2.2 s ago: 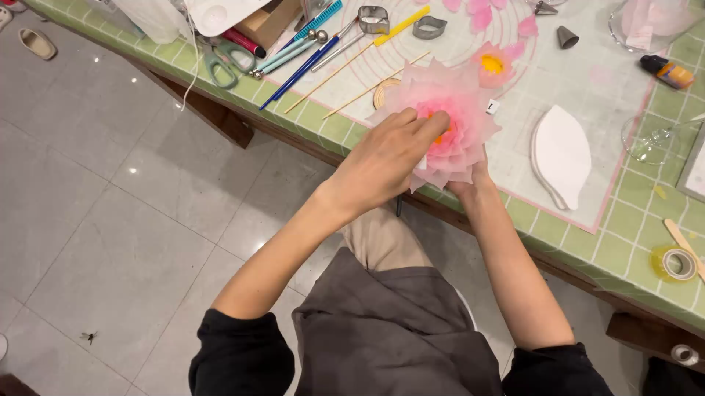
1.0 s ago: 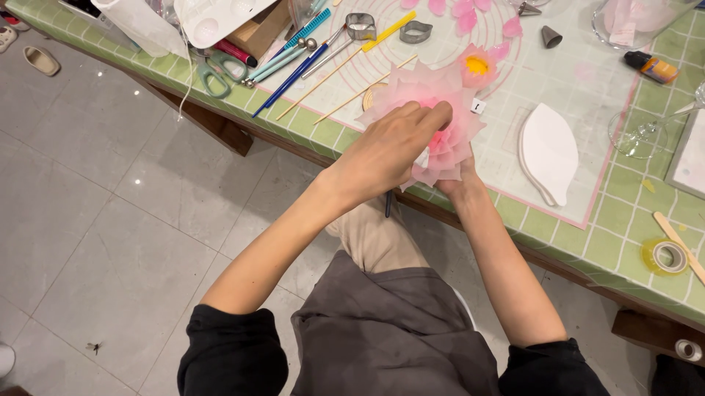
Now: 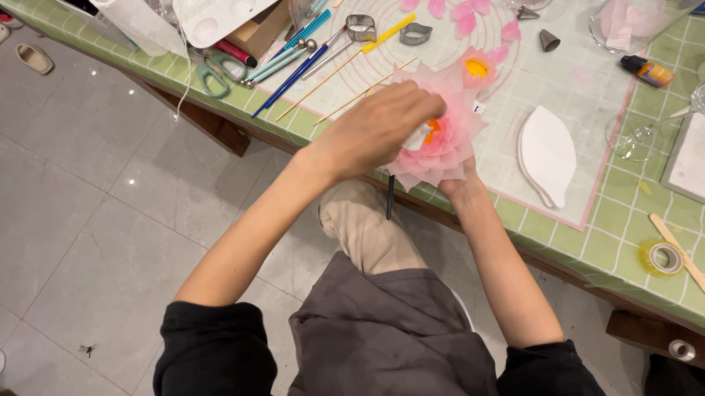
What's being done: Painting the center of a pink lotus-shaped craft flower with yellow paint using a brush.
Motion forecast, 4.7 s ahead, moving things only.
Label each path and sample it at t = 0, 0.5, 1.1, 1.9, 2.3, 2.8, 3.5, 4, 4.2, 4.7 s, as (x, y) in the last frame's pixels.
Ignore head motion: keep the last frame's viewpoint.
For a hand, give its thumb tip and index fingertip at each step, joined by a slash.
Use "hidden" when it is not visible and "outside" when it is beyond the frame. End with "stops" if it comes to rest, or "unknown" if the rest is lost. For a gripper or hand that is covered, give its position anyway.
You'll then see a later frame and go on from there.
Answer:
large pink lotus flower: (431, 126) (430, 125) (427, 125) (456, 131) (502, 120) (520, 89) (464, 111) (477, 119) (470, 113) (452, 119)
black paintbrush: (391, 194) (390, 192) (388, 199) (410, 195) (442, 189) (459, 125) (410, 167) (397, 174) (319, 113) (383, 120)
crumpled white tissue: (415, 137) (416, 148) (416, 160) (481, 62) (350, 3) (266, 43) (282, 30) (297, 17) stops
left hand: (409, 124)/(433, 113) (410, 143)/(430, 128) (405, 152)/(430, 132) (435, 91)/(476, 66) outside/(348, 10) (266, 53)/(258, 48) (287, 48)/(285, 23) (409, 158)/(413, 147) (316, 122)/(318, 108) (367, 117)/(378, 116)
right hand: (450, 117)/(427, 104) (450, 118)/(424, 108) (448, 118)/(423, 109) (485, 112)/(454, 100) (543, 117)/(509, 99) (520, 70)/(491, 55) (482, 114)/(455, 105) (517, 111)/(464, 93) (517, 119)/(473, 92) (488, 113)/(454, 104)

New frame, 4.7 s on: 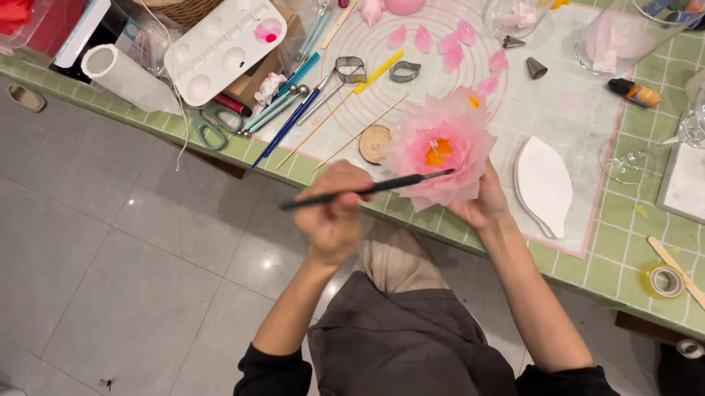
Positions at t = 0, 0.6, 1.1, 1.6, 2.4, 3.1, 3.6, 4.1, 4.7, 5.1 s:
large pink lotus flower: (438, 151) (456, 149) (460, 156) (455, 166) (462, 177) (458, 164) stops
black paintbrush: (367, 190) (353, 158) (390, 140) (406, 152) (442, 150) (409, 142) (388, 136) (414, 177) (423, 182) (415, 182)
left hand: (349, 194)/(361, 183) (340, 165)/(338, 156) (373, 144)/(371, 137) (432, 140)/(419, 148) (465, 130)/(442, 147) (436, 127)/(420, 140) (404, 126)/(401, 129) (431, 168)/(416, 171) (442, 173)/(422, 177) (432, 170)/(415, 174)
right hand: (474, 146)/(439, 135) (494, 136)/(442, 118) (491, 133)/(455, 117) (483, 140)/(452, 126) (480, 140)/(451, 129) (481, 144)/(451, 129) (484, 139)/(451, 128) (487, 144)/(454, 129) (482, 149)/(453, 137) (477, 146)/(450, 134)

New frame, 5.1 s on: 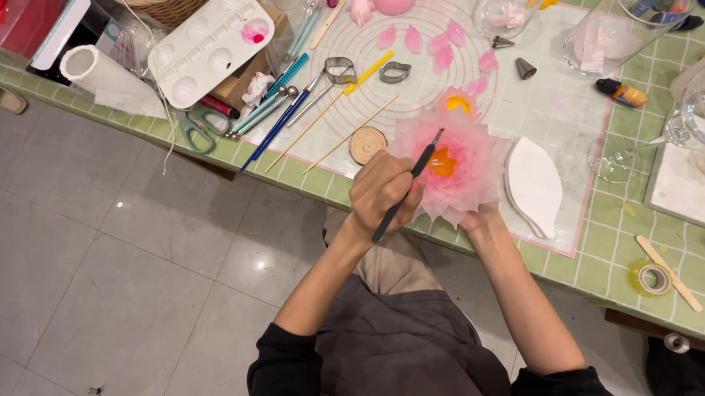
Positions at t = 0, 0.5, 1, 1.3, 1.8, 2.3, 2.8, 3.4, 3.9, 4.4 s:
large pink lotus flower: (448, 162) (447, 162) (446, 162) (446, 163) (445, 165) (443, 165) (440, 173) (445, 184) stops
black paintbrush: (409, 185) (412, 184) (414, 180) (416, 176) (394, 178) (397, 177) (388, 176) (414, 155) (407, 156) (407, 151)
left hand: (425, 172)/(409, 177) (428, 173)/(411, 179) (434, 169)/(415, 174) (435, 166)/(418, 170) (409, 163)/(397, 168) (409, 164)/(397, 168) (410, 160)/(398, 167) (446, 145)/(429, 156) (432, 145)/(420, 155) (424, 137)/(414, 149)
right hand: (470, 146)/(443, 134) (470, 150)/(446, 143) (469, 147)/(446, 137) (468, 147)/(444, 136) (469, 150)/(444, 137) (466, 156)/(445, 143) (468, 145)/(438, 136) (453, 150)/(434, 146) (454, 149)/(429, 141) (466, 147)/(436, 136)

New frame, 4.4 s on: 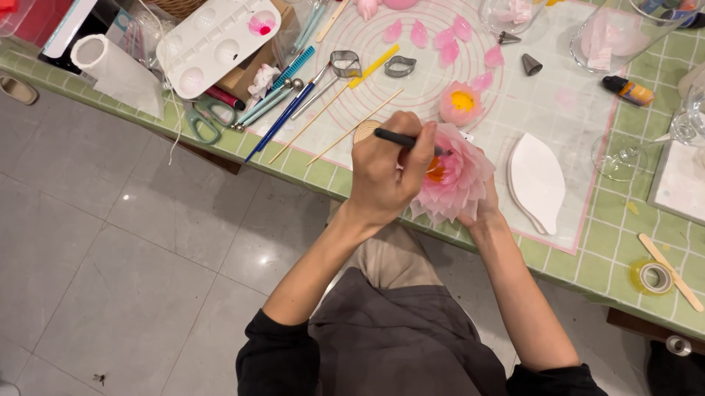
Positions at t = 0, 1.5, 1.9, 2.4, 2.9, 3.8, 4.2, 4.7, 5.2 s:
large pink lotus flower: (447, 174) (464, 161) (464, 163) (463, 163) (466, 147) (473, 149) stops
black paintbrush: (410, 142) (412, 159) (423, 169) (417, 177) (405, 148) (435, 163) (439, 154) (434, 149) (440, 147)
left hand: (427, 128)/(417, 140) (441, 151)/(428, 155) (443, 160)/(427, 163) (442, 163)/(424, 168) (419, 143)/(417, 133) (461, 165)/(460, 144) (449, 161)/(471, 134) (450, 151)/(472, 143) (461, 146)/(467, 144)
right hand: (469, 142)/(439, 131) (485, 143)/(466, 130) (480, 146)/(463, 131) (450, 160)/(457, 134) (493, 142)/(470, 126) (501, 146)/(473, 131) (498, 147)/(474, 130) stops

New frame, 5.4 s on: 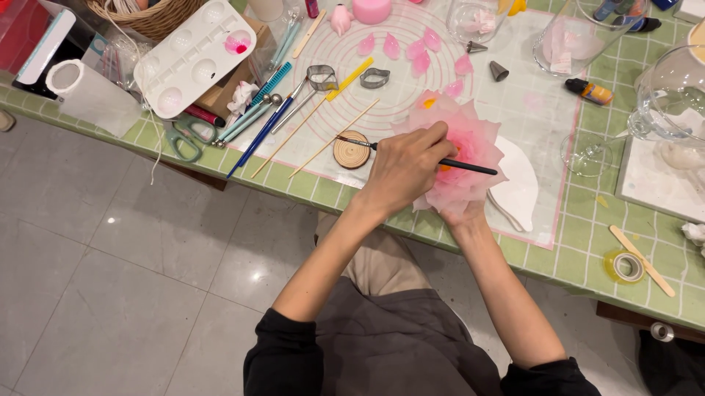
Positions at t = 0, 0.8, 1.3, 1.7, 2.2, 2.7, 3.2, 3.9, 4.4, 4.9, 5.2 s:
large pink lotus flower: (454, 155) (443, 154) (445, 152) (443, 156) stops
black paintbrush: (416, 155) (349, 143) (396, 179) (396, 177) (423, 161) (402, 177) (402, 172) (420, 193) (405, 183) (414, 174) (410, 169)
left hand: (436, 155)/(446, 151) (370, 143)/(366, 140) (418, 181)/(406, 179) (422, 174)/(409, 174) (447, 156)/(430, 153) (432, 170)/(417, 168) (426, 168)/(412, 169) (445, 191)/(427, 184) (434, 175)/(421, 174) (439, 162)/(426, 161) (438, 160)/(423, 160)
right hand: (476, 153)/(454, 139) (474, 146)/(446, 124) (474, 149)/(451, 134) (468, 147)/(449, 133) (478, 144)/(450, 132) (459, 154)/(448, 131) (466, 149)/(450, 133) stops

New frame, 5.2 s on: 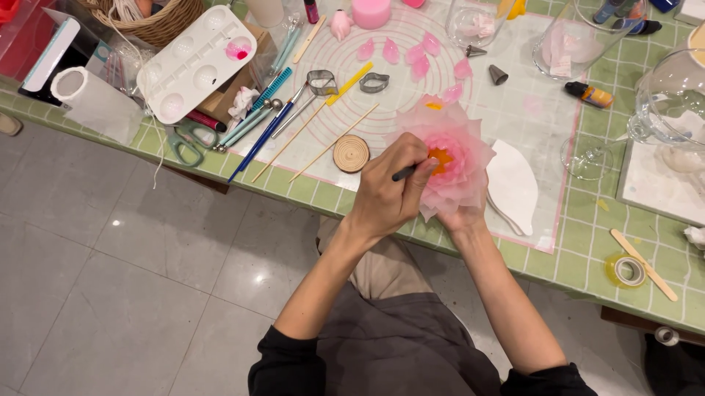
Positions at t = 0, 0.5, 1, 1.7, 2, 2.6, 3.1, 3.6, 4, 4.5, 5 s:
black paintbrush: (410, 171) (407, 174) (399, 181) (397, 173) (393, 173) (392, 167) (392, 173) (400, 203) (403, 206) (399, 213) (405, 212)
left hand: (438, 161)/(423, 162) (432, 162)/(420, 164) (422, 172)/(411, 176) (421, 162)/(414, 169) (416, 163)/(409, 169) (414, 155)/(411, 163) (419, 163)/(414, 170) (425, 192)/(411, 195) (429, 199)/(415, 198) (427, 207)/(410, 204) (432, 205)/(418, 201)
right hand: (467, 150)/(449, 137) (462, 152)/(446, 137) (458, 155)/(447, 136) (457, 158)/(448, 136) (458, 157)/(448, 137) (465, 150)/(446, 137) (467, 150)/(448, 137) (460, 165)/(451, 135) (470, 158)/(451, 136) stops

